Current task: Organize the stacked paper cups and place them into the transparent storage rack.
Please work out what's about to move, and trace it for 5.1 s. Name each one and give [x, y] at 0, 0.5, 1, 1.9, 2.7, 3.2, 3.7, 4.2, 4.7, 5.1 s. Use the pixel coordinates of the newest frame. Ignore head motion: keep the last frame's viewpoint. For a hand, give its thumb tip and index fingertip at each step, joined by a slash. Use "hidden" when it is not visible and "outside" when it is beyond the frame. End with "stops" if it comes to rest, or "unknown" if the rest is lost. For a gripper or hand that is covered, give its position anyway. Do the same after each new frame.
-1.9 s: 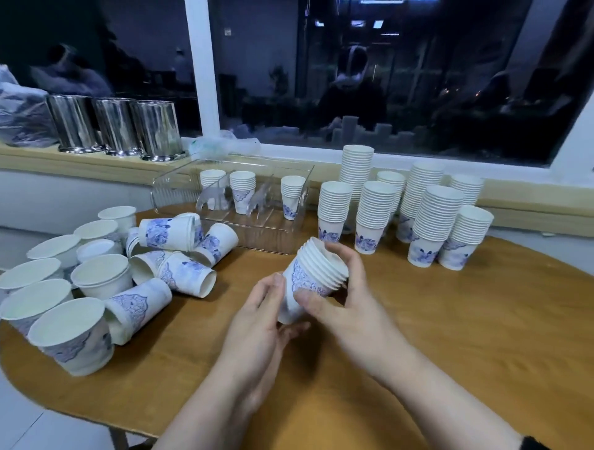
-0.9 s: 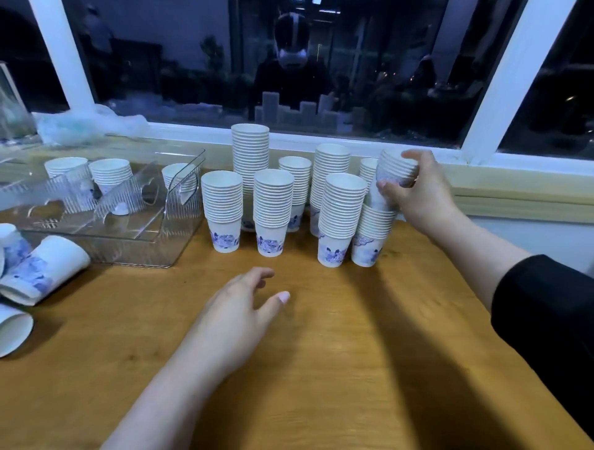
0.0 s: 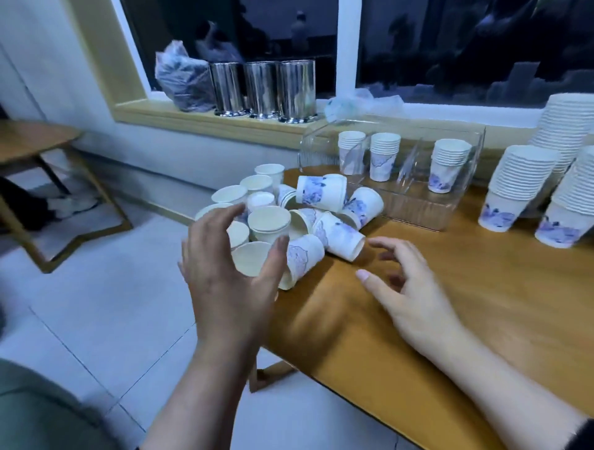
paper cup with blue lace pattern: [252, 263] [250, 266] [276, 277] [297, 266] [306, 261] [310, 261] [323, 258] [340, 258] [455, 255] outside
white and blue paper cup: [302, 258] [292, 263] [357, 223] hidden hidden hidden hidden hidden hidden hidden
white and blue paper cup: [339, 237] [339, 237] [339, 237] [328, 231] [312, 238] hidden hidden hidden hidden hidden
paper cup with blue flowers: [321, 192] [321, 192] [321, 192] [321, 192] [321, 192] [346, 180] hidden hidden hidden hidden
white and blue paper cup: [362, 207] [362, 207] [362, 207] [362, 207] [362, 207] [362, 207] [362, 207] [399, 185] [469, 220] hidden
left hand: [277, 237]/[244, 211] [272, 272]/[246, 254] [301, 285]/[275, 256] [325, 283]/[278, 222] [336, 274]/[279, 211] [340, 279]/[284, 215] [355, 281]/[297, 210] [364, 281]/[330, 224] [485, 295]/[443, 216] outside
right hand: [357, 274]/[362, 246] [285, 271]/[284, 245] [379, 202]/[368, 208] [325, 252]/[327, 211] [352, 197]/[356, 187] [365, 169]/[360, 173] [406, 192]/[401, 184] [433, 169]/[424, 172] [506, 235]/[475, 203] outside

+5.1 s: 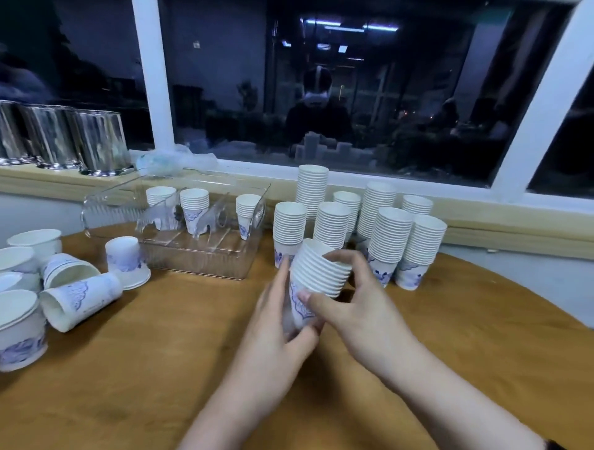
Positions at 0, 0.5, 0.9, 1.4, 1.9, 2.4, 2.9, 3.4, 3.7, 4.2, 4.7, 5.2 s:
paper cup with blue lace pattern: [313, 288] [371, 153] [349, 175] hidden hidden hidden hidden hidden hidden hidden hidden hidden
nested paper cups with blue flowers: [17, 330] [17, 330] [17, 330] [17, 330] [17, 330] [16, 322] [12, 325] [100, 336] [103, 341] [94, 326] [134, 314] [77, 335]
nested white and blue paper cups: [81, 301] [81, 301] [81, 301] [81, 301] [81, 301] [91, 303] [103, 285] [116, 270] [114, 299] hidden hidden hidden
paper cup with blue flowers: outside outside outside outside outside outside outside outside outside outside outside [16, 344]
left hand: [319, 323]/[293, 253] [294, 253]/[292, 240] [294, 251]/[292, 240] [237, 247]/[237, 236] [5, 321]/[2, 302] [3, 353]/outside [8, 346]/outside [97, 348]/[73, 330] [103, 349]/[64, 317] [66, 348]/[65, 306] outside outside/[28, 316]
right hand: [302, 295]/[323, 261] [361, 151]/[381, 135] [341, 175]/[359, 164] [291, 163]/[290, 172] [73, 327]/[64, 282] [76, 324]/[49, 296] [96, 303]/[102, 297] [114, 275]/[112, 271] [105, 310]/[107, 309] [99, 340]/[106, 330] [129, 328]/[150, 298] [73, 311]/[74, 323]

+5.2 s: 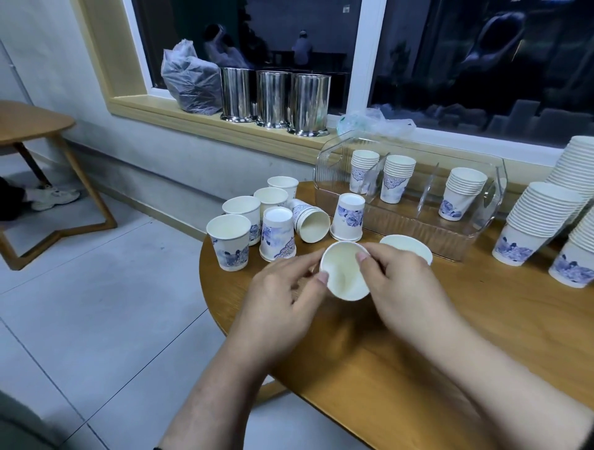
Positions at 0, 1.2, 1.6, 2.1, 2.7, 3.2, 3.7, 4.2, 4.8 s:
nested paper cups with blue flowers: [408, 251] [408, 251] [408, 251] [408, 251] [408, 251] [408, 251] [408, 251] [408, 251] [454, 218]
paper cup with blue flowers: [345, 271] [230, 252] [269, 261] [312, 266] [305, 258] [318, 255] [327, 268] [331, 267] [375, 277]
white and blue paper cup: [278, 234] [282, 227] [333, 215] [323, 247] hidden hidden hidden hidden hidden
nested paper cups with blue flowers: [348, 217] [348, 217] [348, 217] [348, 217] [358, 227] [370, 168] [364, 234] [342, 234] hidden
left hand: [327, 274]/[338, 248] [262, 258]/[224, 230] [294, 279]/[264, 234] [335, 289]/[309, 242] [330, 273]/[296, 241] [344, 275]/[313, 236] [346, 292]/[329, 240] [356, 288]/[327, 247] [385, 305]/[361, 255]
right hand: [359, 253]/[350, 264] [268, 233]/[293, 221] [306, 226]/[324, 194] [328, 184]/[329, 173] [353, 230]/[341, 205] [380, 158]/[388, 167] [362, 263]/[340, 182] [381, 215]/[380, 194] [446, 222]/[484, 175]

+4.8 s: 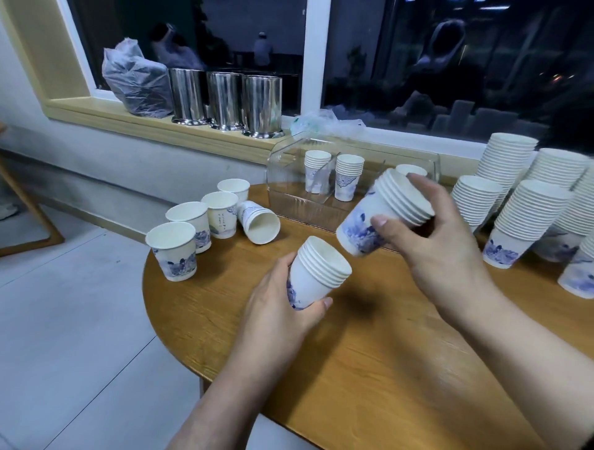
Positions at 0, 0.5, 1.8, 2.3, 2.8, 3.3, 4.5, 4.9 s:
nested paper cups with blue flowers: [382, 213] [558, 239] hidden hidden hidden hidden hidden hidden
paper cup with blue flowers: [316, 276] [501, 273] [487, 170] hidden hidden hidden hidden hidden
paper cup with blue flowers: [174, 251] [174, 251] [174, 251] [174, 251] [174, 251] [181, 248] [192, 263] [164, 264]
nested white and blue paper cups: [258, 222] [258, 222] [258, 222] [258, 222] [258, 222] [264, 219] [194, 234] hidden
left hand: [330, 302]/[306, 254] [515, 305]/[473, 241] [473, 236]/[447, 201] [468, 229]/[462, 215] [239, 248]/[225, 231] [204, 247]/[143, 218] [201, 268]/[168, 229] [178, 262]/[136, 230]
right hand: [375, 218]/[407, 172] [500, 273]/[528, 202] [484, 168]/[500, 145] [532, 153]/[521, 155] [310, 272]/[307, 253] [281, 230]/[276, 220] [221, 188]/[224, 209] [203, 233]/[196, 224]

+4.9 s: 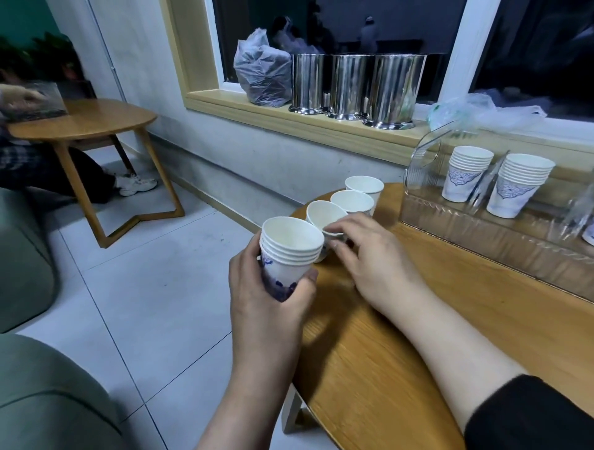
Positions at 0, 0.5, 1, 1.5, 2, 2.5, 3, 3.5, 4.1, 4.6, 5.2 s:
paper cup with blue flowers: [287, 269] [303, 267] [305, 265] [315, 234] [316, 228] [323, 219] [332, 223] [457, 275] outside outside outside
white and blue paper cup: [325, 221] [334, 206] [324, 218] [320, 203] hidden hidden hidden hidden hidden hidden hidden
white and blue paper cup: [352, 203] [352, 203] [352, 203] [352, 203] [376, 167] hidden hidden hidden hidden hidden hidden
paper cup with blue flowers: [365, 190] [365, 190] [365, 190] [365, 190] [365, 190] [365, 190] [404, 170] [509, 249] hidden hidden hidden
left hand: [311, 275]/[272, 230] [322, 280]/[294, 227] [335, 272]/[306, 233] [339, 243]/[310, 212] [334, 241]/[312, 207] [341, 234]/[317, 202] [346, 242]/[327, 205] [477, 320]/[468, 255] outside outside outside
right hand: [333, 241]/[327, 229] [371, 206]/[359, 195] [353, 218]/[334, 206] [378, 199]/[367, 182] [406, 181]/[399, 172] [388, 198]/[378, 178] [429, 184]/[425, 179] [548, 278]/[518, 243] outside outside outside

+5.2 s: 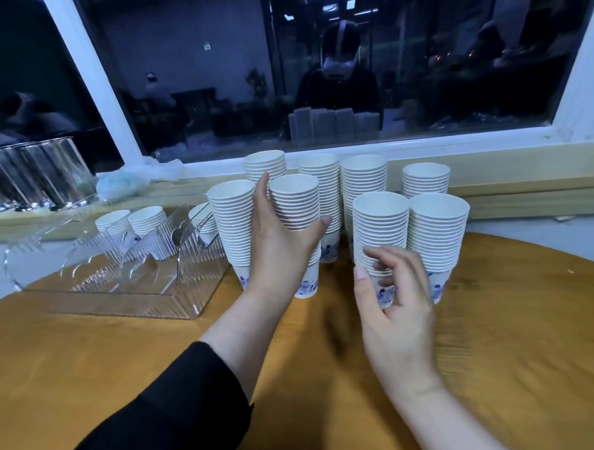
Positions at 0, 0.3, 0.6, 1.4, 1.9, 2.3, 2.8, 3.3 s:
tall stack of paper cups: [299, 237] [307, 232] [314, 239] [143, 283] outside outside [83, 175] [95, 200]
tall stack of paper cups: [380, 246] [380, 246] [378, 248] [234, 292] [55, 300] [89, 156] [116, 177] [118, 202]
left hand: [330, 216]/[269, 175] [335, 268]/[291, 231] [337, 278]/[305, 247] [143, 340]/[114, 304] outside [37, 188]/[7, 172] [106, 193]/[81, 180] [108, 207]/[91, 191]
right hand: [364, 270]/[366, 250] [374, 283]/[411, 250] [357, 292]/[391, 253] [209, 341]/[246, 290] [33, 357]/[87, 286] [80, 181]/[119, 151] [111, 194]/[142, 170] [111, 204]/[149, 186]

